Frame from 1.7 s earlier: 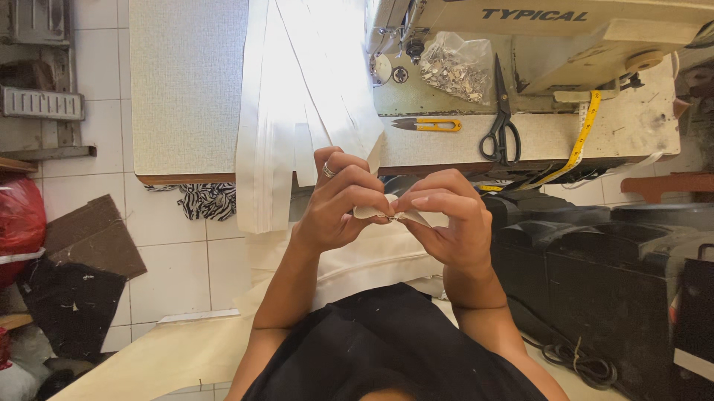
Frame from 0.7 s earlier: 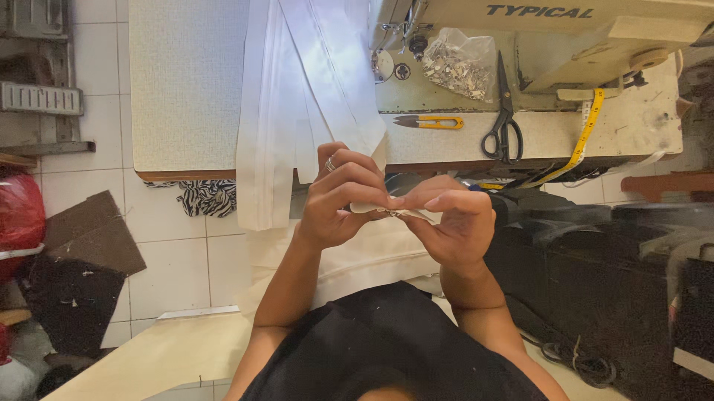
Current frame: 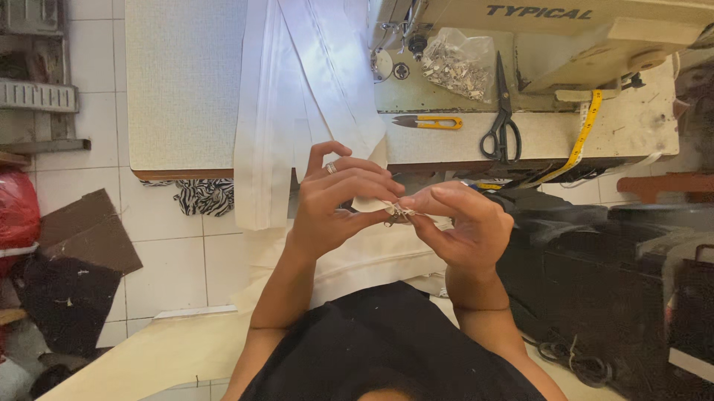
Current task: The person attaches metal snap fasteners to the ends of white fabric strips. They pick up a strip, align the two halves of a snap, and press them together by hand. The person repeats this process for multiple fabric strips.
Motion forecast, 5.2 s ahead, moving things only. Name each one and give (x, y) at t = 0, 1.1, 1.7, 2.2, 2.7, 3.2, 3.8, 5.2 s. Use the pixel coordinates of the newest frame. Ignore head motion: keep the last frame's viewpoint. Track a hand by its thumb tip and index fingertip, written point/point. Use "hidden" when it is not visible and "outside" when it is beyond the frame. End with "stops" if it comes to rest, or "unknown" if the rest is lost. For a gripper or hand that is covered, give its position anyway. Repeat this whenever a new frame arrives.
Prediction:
left hand: (402, 206)/(395, 200) (394, 206)/(405, 219) (400, 211)/(402, 221) (397, 202)/(402, 210) (402, 203)/(407, 206) (394, 208)/(395, 217) (396, 216)/(402, 211) (396, 220)/(398, 214)
right hand: (405, 214)/(433, 193) (404, 228)/(411, 219) (400, 229)/(406, 218) (408, 215)/(409, 216) (414, 210)/(413, 222) (410, 218)/(401, 228) (415, 222)/(419, 223) (409, 214)/(417, 213)

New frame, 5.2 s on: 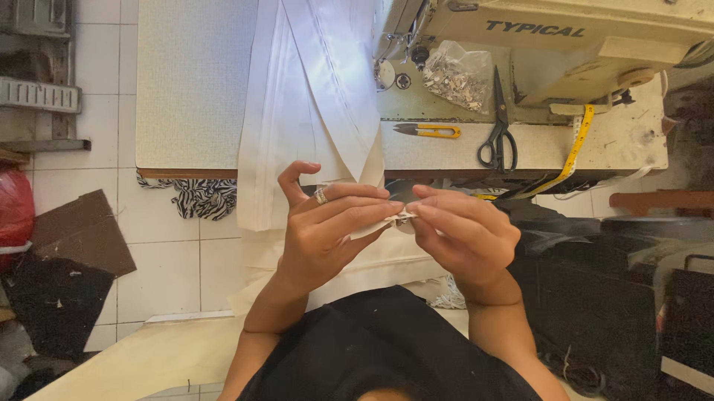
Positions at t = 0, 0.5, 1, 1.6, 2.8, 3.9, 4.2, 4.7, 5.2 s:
small metal fastener: (402, 222) (404, 217) hidden hidden (401, 206) (403, 209) (401, 213) (394, 212) (393, 207)
left hand: (397, 218)/(399, 212) (402, 215)/(404, 211) (400, 216)/(403, 217) (396, 212)/(398, 213) (393, 194)/(400, 201) (401, 199)/(401, 200) (402, 203)/(401, 205) (395, 204)/(397, 205) (392, 196)/(394, 199)
right hand: (409, 214)/(417, 213) (413, 210)/(420, 199) (419, 220)/(412, 230) (408, 217)/(401, 223) (407, 214)/(411, 201) (412, 206)/(414, 206) (415, 207)/(409, 215) (407, 209)/(399, 212) (402, 205)/(397, 207)

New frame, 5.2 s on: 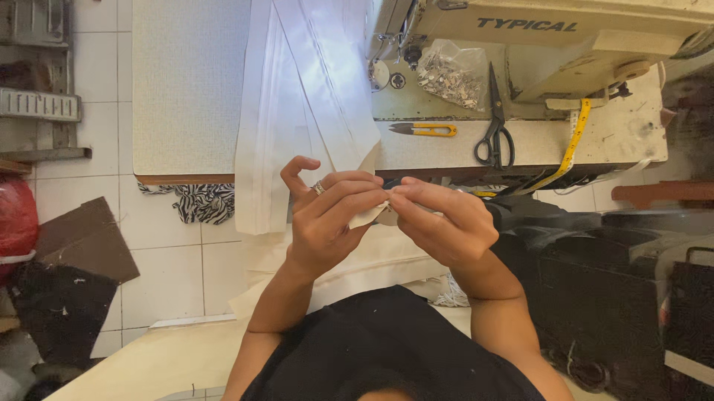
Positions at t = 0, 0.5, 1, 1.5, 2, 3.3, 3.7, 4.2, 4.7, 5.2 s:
white fabric zipper strip: (348, 128) (345, 117) (359, 106) (342, 80) (348, 65) (416, 101) (382, 141) (377, 167) (375, 233) (369, 242)
small metal fastener: (387, 207) (380, 168) (377, 151) hidden hidden (449, 128) hidden hidden hidden hidden
left hand: (386, 196)/(388, 199) (380, 163)/(377, 161) (377, 165)/(375, 132) (407, 139)/(395, 137) (428, 118)/(402, 126) (438, 143)/(445, 116) (384, 185)/(395, 135) (160, 170)/(184, 203) (274, 266)/(277, 242) (332, 265)/(333, 241)
right hand: (397, 204)/(391, 207) (375, 187)/(399, 118) (384, 178)/(400, 120) (393, 140)/(424, 135) (402, 134)/(411, 129) (462, 125)/(465, 130) (539, 132)/(539, 142) (586, 172)/(580, 187) (455, 213)/(462, 198) (400, 232)/(398, 207)

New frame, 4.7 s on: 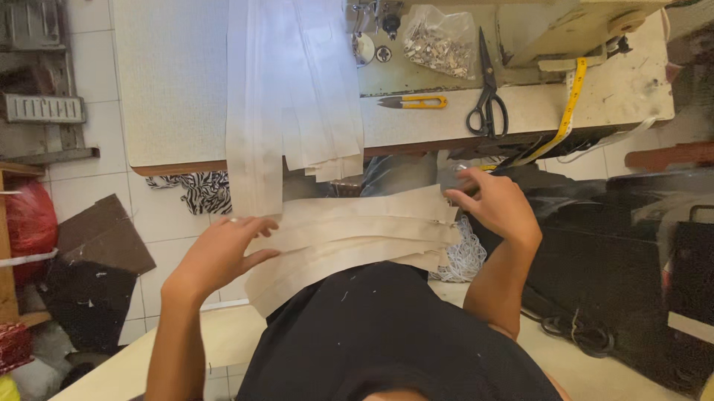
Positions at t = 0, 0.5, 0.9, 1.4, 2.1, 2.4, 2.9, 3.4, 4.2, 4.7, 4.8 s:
white fabric zipper strip: (357, 218) (353, 229) (343, 251) stops
white fabric zipper strip: (254, 89) (254, 89) (254, 89) (254, 89) (228, 67) (255, 70) (268, 126) (262, 122) (265, 117) stops
left hand: (272, 256)/(274, 232) (329, 251)/(330, 229) (335, 265)/(331, 239) (343, 246)/(339, 226) (263, 207)/(218, 165) (246, 209)/(258, 202) (347, 197)/(301, 153) (333, 176)/(329, 188) (340, 176)/(344, 189) (358, 188)/(346, 182) (359, 194)/(349, 184)
right hand: (449, 194)/(457, 179) (394, 216)/(392, 191) (400, 229)/(405, 210) (355, 163)/(352, 143) (348, 164)/(343, 152) (324, 188)/(317, 165) (337, 185)/(331, 199) (356, 177)/(353, 172) (368, 174)/(363, 175) (376, 155)/(370, 146) (396, 120)/(398, 103)

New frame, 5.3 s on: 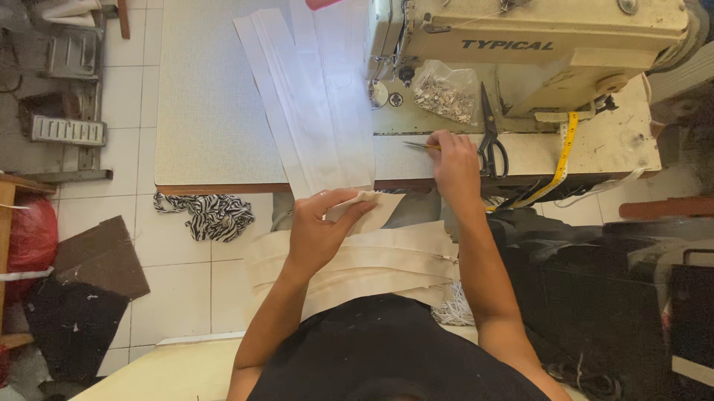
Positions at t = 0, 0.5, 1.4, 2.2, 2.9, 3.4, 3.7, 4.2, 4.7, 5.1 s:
white fabric zipper strip: (295, 125) (294, 126) (295, 126) (306, 129) (309, 123) (306, 127) (302, 126) (288, 127) stops
yellow thread snips: (428, 147) (409, 199) (412, 209) (430, 147) (435, 153) stops
left hand: (368, 203)/(368, 197) (378, 211)/(381, 205) (378, 222)/(384, 213) (379, 212)/(372, 213) (374, 205)/(368, 209) (374, 207)/(369, 208) (370, 204)/(365, 205) (368, 193)/(366, 192) (373, 204)/(373, 202) (367, 195)/(363, 187)
right hand: (430, 149)/(430, 144) (399, 202)/(400, 197) (391, 215)/(401, 214) (424, 159)/(424, 137) (416, 105)/(422, 82) (424, 100)/(427, 91) (425, 93)/(424, 90) (357, 211)/(362, 174) (370, 200)/(374, 192) (375, 196)/(389, 193)

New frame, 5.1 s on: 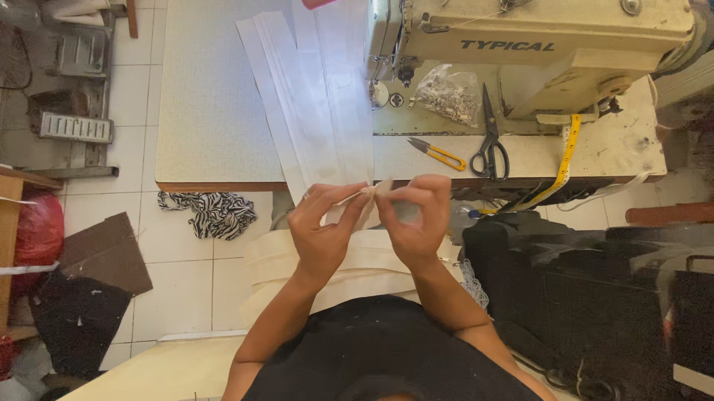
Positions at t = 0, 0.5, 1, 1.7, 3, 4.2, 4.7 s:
left hand: (369, 193)/(365, 185) (368, 197)/(359, 183) (360, 198)/(348, 170) (372, 202)/(367, 195) (364, 206)/(369, 206) (360, 198)/(355, 195) (363, 200)/(358, 194)
right hand: (377, 194)/(391, 192) (373, 200)/(377, 193) (372, 200)/(373, 186) (382, 200)/(391, 183) (377, 199)/(377, 196) (414, 98)/(413, 97) (417, 135)/(427, 127)

